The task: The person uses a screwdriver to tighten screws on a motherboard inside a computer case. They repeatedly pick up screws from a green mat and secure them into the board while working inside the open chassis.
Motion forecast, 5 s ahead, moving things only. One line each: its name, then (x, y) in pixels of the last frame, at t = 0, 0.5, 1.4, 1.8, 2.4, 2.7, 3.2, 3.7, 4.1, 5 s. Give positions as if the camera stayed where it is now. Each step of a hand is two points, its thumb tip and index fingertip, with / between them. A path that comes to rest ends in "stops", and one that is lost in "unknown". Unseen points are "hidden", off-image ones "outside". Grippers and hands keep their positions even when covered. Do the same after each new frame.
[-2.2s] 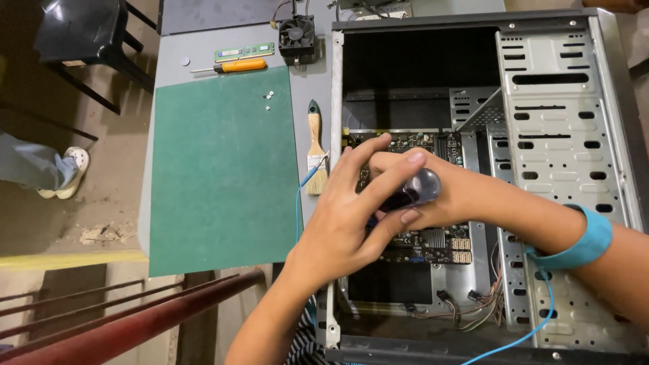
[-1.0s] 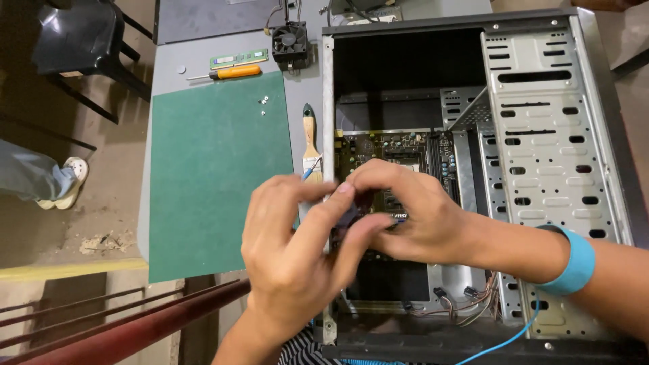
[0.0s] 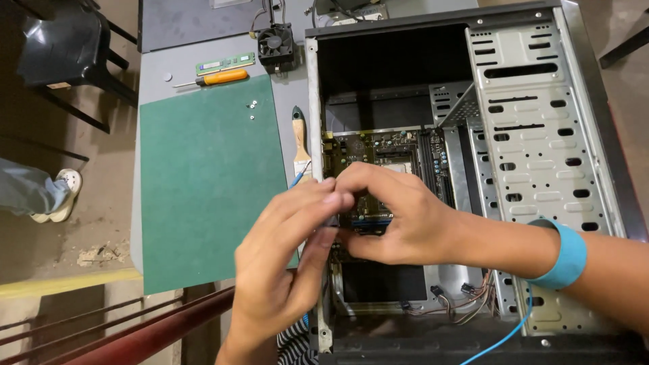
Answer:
large screwdriver with clear and black handle: (333, 223) (334, 239) (332, 231) (339, 233) (340, 226) (340, 218) (344, 218) (333, 219) (345, 217) (352, 224)
left hand: (329, 228)/(339, 204) (346, 247)/(353, 211) (332, 255)/(330, 218) (363, 264)/(365, 225) (356, 236)/(355, 215) (336, 235)/(352, 212) (364, 228)/(347, 207) (362, 232)/(320, 217) (376, 226)/(351, 194) (398, 223)/(384, 196)
right hand: (337, 234)/(334, 196) (340, 254)/(335, 217) (339, 257)/(331, 194) (345, 269)/(329, 197) (337, 257)/(324, 193) (337, 247)/(327, 192) (337, 239)/(330, 187) (346, 242)/(330, 195) (343, 253)/(329, 192) (351, 228)/(338, 209)

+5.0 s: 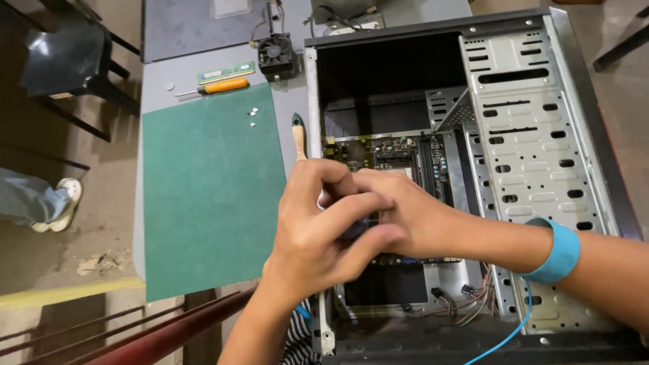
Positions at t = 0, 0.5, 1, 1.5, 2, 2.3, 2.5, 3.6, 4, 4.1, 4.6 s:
large screwdriver with clear and black handle: (351, 225) (333, 230) (335, 213) (337, 195) (349, 192) (341, 188) (358, 187) (349, 167) (433, 97) (429, 94) (431, 71)
left hand: (395, 223)/(382, 197) (373, 250)/(340, 204) (313, 163)/(364, 186) (340, 190)/(371, 170) (343, 189)/(371, 163) (373, 192)/(358, 164) (353, 191)/(367, 164) (279, 192)/(299, 149) (323, 251)/(322, 197) (323, 252)/(324, 208) (243, 133)/(237, 139)
right hand: (351, 229)/(338, 212) (350, 241)/(324, 195) (349, 196)/(348, 191) (352, 219)/(345, 193) (348, 226)/(330, 176) (339, 220)/(321, 169) (339, 219)/(331, 207) (344, 203)/(341, 181) (453, 87)/(436, 61) (450, 79)/(433, 57) (457, 42)/(430, 41)

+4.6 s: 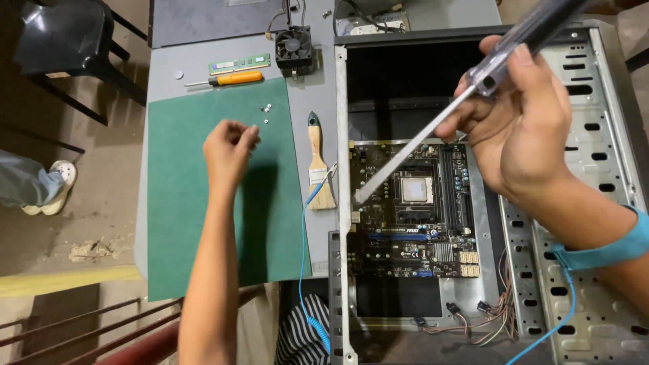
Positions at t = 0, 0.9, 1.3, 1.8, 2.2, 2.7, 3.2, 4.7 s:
large screwdriver with clear and black handle: (481, 83) (443, 209) (419, 255) (424, 255) (429, 258) (430, 256) (402, 263) (387, 272)
left hand: (256, 130)/(250, 136) (260, 113)/(252, 107) (261, 115)/(253, 110) (263, 115)/(256, 111) (263, 115)/(256, 112) (262, 116)/(256, 112) (263, 115)/(257, 113) (320, 234)/(353, 219)
right hand: (517, 54)/(483, 50) (424, 244)/(422, 246) (426, 281)/(424, 283) (434, 281)/(430, 284) (441, 280)/(439, 287) (421, 290)/(420, 289) (371, 277)/(376, 274) (369, 296)/(343, 229)

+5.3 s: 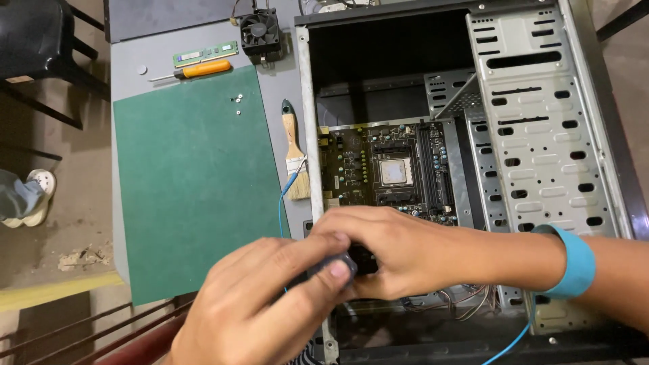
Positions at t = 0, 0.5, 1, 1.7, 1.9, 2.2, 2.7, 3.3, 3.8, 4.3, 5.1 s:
large screwdriver with clear and black handle: (336, 269) (347, 279) hidden hidden hidden hidden (347, 247) (355, 263) (362, 275) (345, 247) (160, 162)
left hand: (340, 282)/(342, 257) (375, 284)/(329, 291) outside/(387, 292) (363, 314)/(387, 286) (371, 290)/(368, 251) (422, 280)/(346, 262) (371, 280)/(366, 256) (389, 262)/(373, 257) (393, 276)/(367, 258) (363, 282)/(345, 252) (103, 197)/(112, 195)
right hand: (334, 290)/(321, 251) (342, 294)/(328, 259) (348, 289)/(314, 244) (358, 293)/(315, 227) (345, 296)/(313, 228) (359, 294)/(321, 226) (344, 295)/(320, 223) (350, 277)/(323, 217) (357, 295)/(320, 238) (351, 272)/(328, 232) (378, 147)/(396, 136)

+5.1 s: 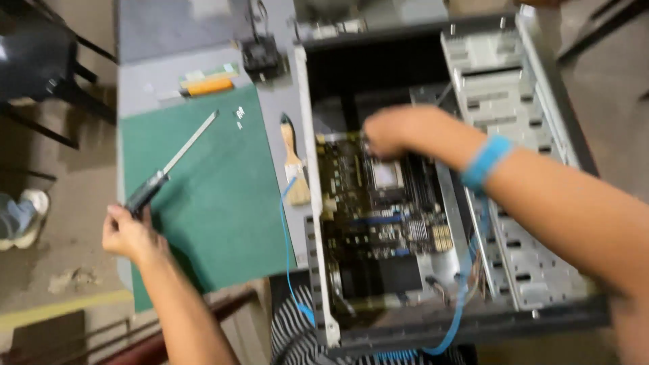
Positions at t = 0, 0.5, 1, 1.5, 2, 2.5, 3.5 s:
large screwdriver with clear and black handle: (164, 172) (170, 167) (172, 166) (176, 162) (179, 162) (190, 161) (190, 161)
left hand: (110, 205)/(118, 204) (126, 198)/(128, 200) (139, 195)/(136, 195) (142, 196)/(141, 192) (152, 191)/(153, 187) (271, 210)/(277, 213) (309, 221)/(317, 222)
right hand: (370, 152)/(387, 142) (353, 160)/(366, 135) (359, 164)/(371, 141) (358, 157)/(378, 140) (368, 155)/(375, 142) (368, 155)/(372, 142) (374, 155)/(377, 141)

